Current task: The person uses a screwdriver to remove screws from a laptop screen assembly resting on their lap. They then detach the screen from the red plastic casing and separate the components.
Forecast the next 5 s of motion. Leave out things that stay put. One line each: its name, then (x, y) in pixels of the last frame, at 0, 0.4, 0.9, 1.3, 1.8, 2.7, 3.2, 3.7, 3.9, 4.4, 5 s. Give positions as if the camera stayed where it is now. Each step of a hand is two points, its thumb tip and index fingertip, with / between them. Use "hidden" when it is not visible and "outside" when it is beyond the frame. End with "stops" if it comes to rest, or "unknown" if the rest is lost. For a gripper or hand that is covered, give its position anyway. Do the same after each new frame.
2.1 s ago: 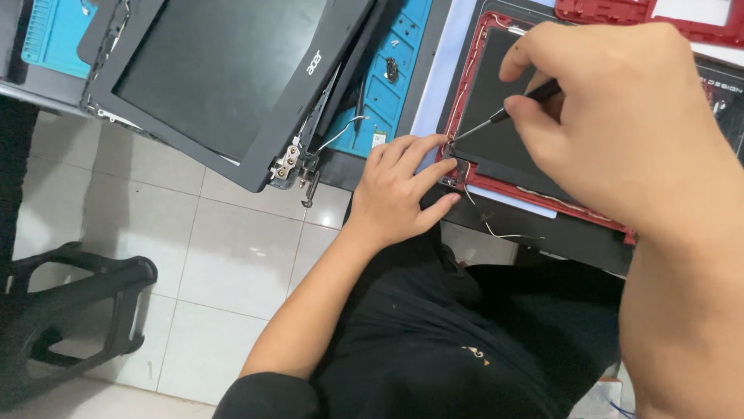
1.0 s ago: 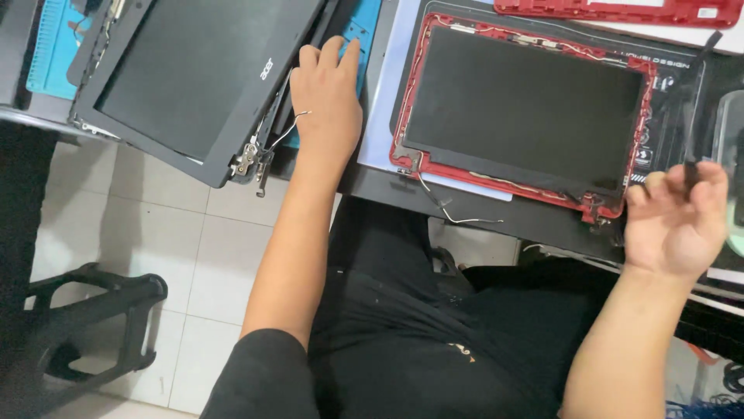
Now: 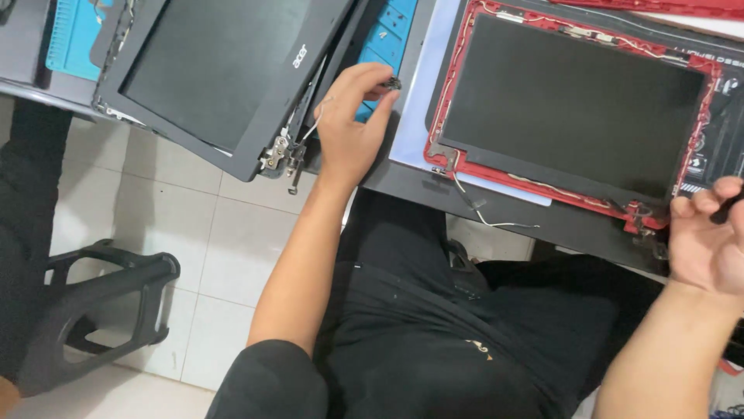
black-handled screwdriver: (728, 207) (650, 111) (465, 67) (464, 62) (453, 60) (421, 71) (410, 82) (417, 78) (419, 76) (424, 74) (427, 77)
small metal piece with a cluster of screws: (393, 84) (395, 85) (398, 91) (403, 93) (402, 90) (405, 94) (404, 97) stops
left hand: (394, 94)/(387, 71) (396, 93)/(390, 71) (402, 100)/(395, 78) (404, 101)/(397, 83) (406, 99)/(397, 80) (407, 103)/(402, 83) (407, 106)/(405, 88) (406, 106)/(405, 87) (405, 105)/(403, 85) (405, 105)/(401, 86) (404, 108)/(401, 92)
right hand: outside/(733, 220) (634, 146)/(630, 130) (424, 102)/(419, 89) (420, 102)/(420, 90) (422, 87)/(421, 87) (420, 87)/(426, 92) (420, 92)/(424, 92) (421, 89)/(427, 92) (419, 87)/(427, 91) (427, 98)/(426, 92) (418, 111)/(421, 98)

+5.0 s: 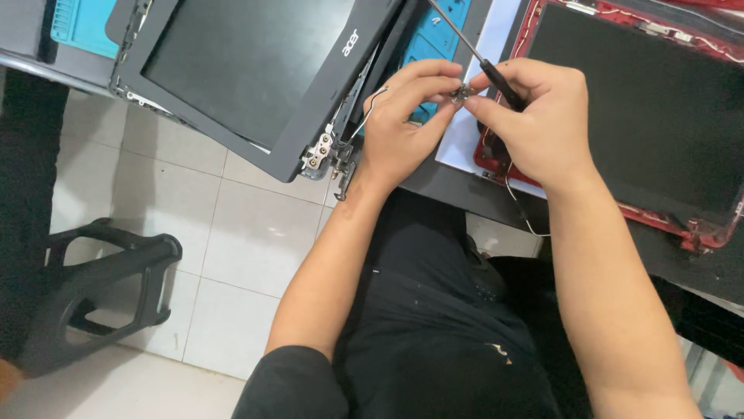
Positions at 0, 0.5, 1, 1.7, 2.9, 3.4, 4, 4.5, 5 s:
black-handled screwdriver: (486, 65) (488, 54) (483, 53) (487, 47) (488, 47) (488, 51) (499, 46) (491, 51) (486, 53)
left hand: (456, 100)/(456, 82) (443, 88)/(448, 68) (446, 85)/(447, 77) (450, 91)/(452, 71) (446, 89)/(454, 62) (463, 102)/(458, 73) (464, 100)/(457, 71) (456, 93)/(454, 73) (456, 93)/(456, 70)
right hand: (471, 104)/(476, 89) (476, 89)/(476, 81) (473, 87)/(466, 74) (470, 89)/(471, 74) (477, 76)/(469, 74) (480, 72)/(470, 82) (483, 82)/(478, 71) (477, 86)/(471, 75) (477, 83)/(471, 80)

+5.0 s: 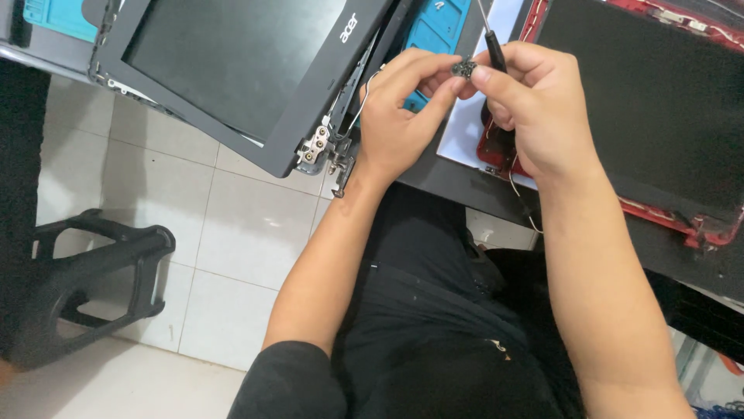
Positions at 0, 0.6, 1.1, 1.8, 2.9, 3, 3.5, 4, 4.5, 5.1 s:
black-handled screwdriver: (491, 37) (485, 43) (479, 48) (484, 55) (484, 51) (483, 52) (483, 56) (489, 49) (484, 57) (486, 59)
small metal piece with a cluster of screws: (464, 69) (461, 68) (463, 67) (470, 73) (472, 75) (472, 74) (472, 78) (482, 73) (477, 82) (479, 83)
left hand: (458, 80)/(458, 56) (453, 77)/(457, 60) (458, 75)/(457, 49) (460, 80)/(458, 71) (462, 86)/(462, 73) (463, 85)/(462, 73) (464, 91)/(461, 80) (465, 87)/(474, 68) (461, 94)/(468, 79) (465, 90)/(470, 73)
right hand: (481, 70)/(474, 67) (476, 76)/(467, 69) (476, 77)/(465, 73) (476, 86)/(473, 82) (479, 81)/(477, 83) (479, 81)/(477, 83) (482, 81)/(477, 85) (490, 75)/(484, 86) (489, 81)/(481, 89) (488, 82)/(481, 90)

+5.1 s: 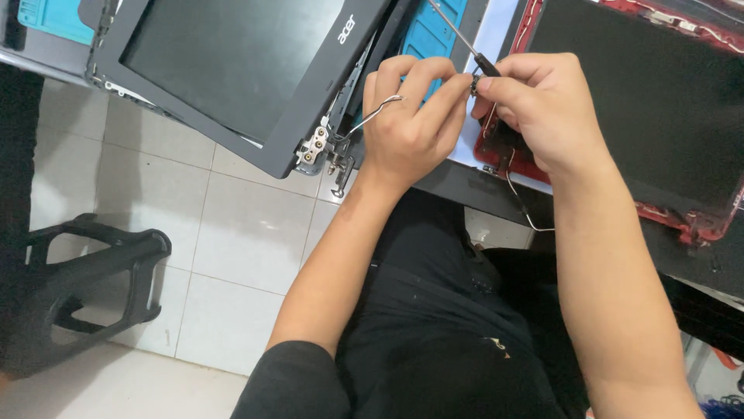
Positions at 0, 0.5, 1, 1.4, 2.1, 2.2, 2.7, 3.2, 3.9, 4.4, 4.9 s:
black-handled screwdriver: (481, 61) (473, 63) (487, 40) (438, 40) (443, 73) (433, 70) (425, 69) (423, 67) (462, 42) (591, 203) (598, 271)
small metal piece with a cluster of screws: (474, 84) (467, 85) (477, 62) (429, 63) (429, 73) stops
left hand: (461, 91)/(465, 73) (458, 92)/(452, 80) (432, 92)/(431, 93) (436, 95)/(430, 90) (417, 100)/(412, 97) (417, 102)/(411, 97) (415, 102)/(411, 96) (418, 102)/(411, 96) (435, 102)/(425, 100) (452, 110)/(448, 107) (492, 207)/(490, 202)
right hand: (484, 83)/(477, 91) (477, 87)/(469, 92) (488, 66)/(482, 71) (436, 73)/(447, 63) (444, 98)/(454, 76) (444, 96)/(451, 80) (445, 87)/(448, 82) (444, 91)/(454, 88) (475, 66)/(479, 65) (586, 224)/(589, 207) (607, 292)/(618, 270)

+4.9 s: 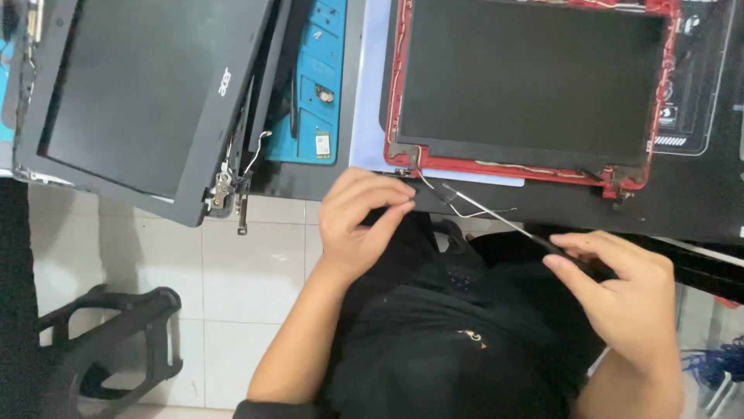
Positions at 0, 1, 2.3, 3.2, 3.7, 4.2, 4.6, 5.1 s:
black-handled screwdriver: (542, 242) (597, 305) (596, 300) (589, 275) (588, 258) (631, 155) (551, 123) (520, 126)
left hand: (409, 202)/(402, 198) (474, 242)/(476, 239) (470, 255)/(467, 246) (448, 257)/(449, 248) (444, 270)/(445, 231) (404, 194)/(396, 169) (407, 186)/(401, 164) (407, 184)/(401, 162)
right hand: (553, 261)/(560, 238) (623, 325)/(648, 319) (618, 323)/(639, 321) (633, 296)/(661, 301) (636, 263)/(632, 276) (737, 201)/(707, 195) (651, 118)/(631, 129) (582, 106)/(589, 114)

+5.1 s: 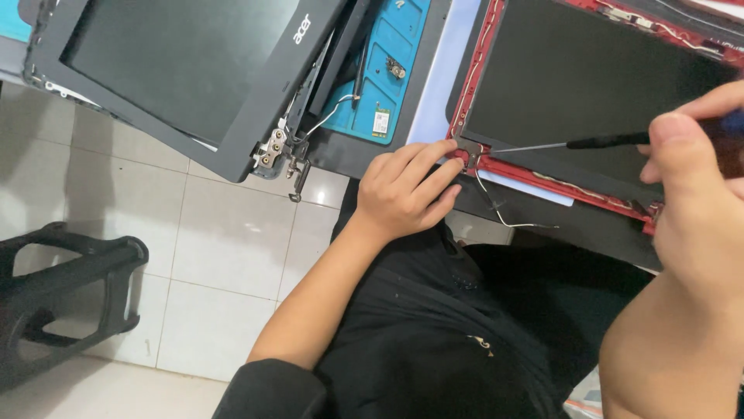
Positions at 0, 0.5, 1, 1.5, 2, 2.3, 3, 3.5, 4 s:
black-handled screwdriver: (593, 143) (584, 143) (582, 140) (574, 141) (559, 153) (549, 135) (564, 131) (571, 98) (596, 131)
right hand: (671, 134)/(670, 144) (642, 140)/(660, 140) (639, 126)/(652, 88) (603, 111)/(651, 30) (605, 128)/(608, 105) (606, 113)/(598, 69) (587, 109)/(616, 54) (541, 93)/(587, 51) (613, 108)/(679, 50)

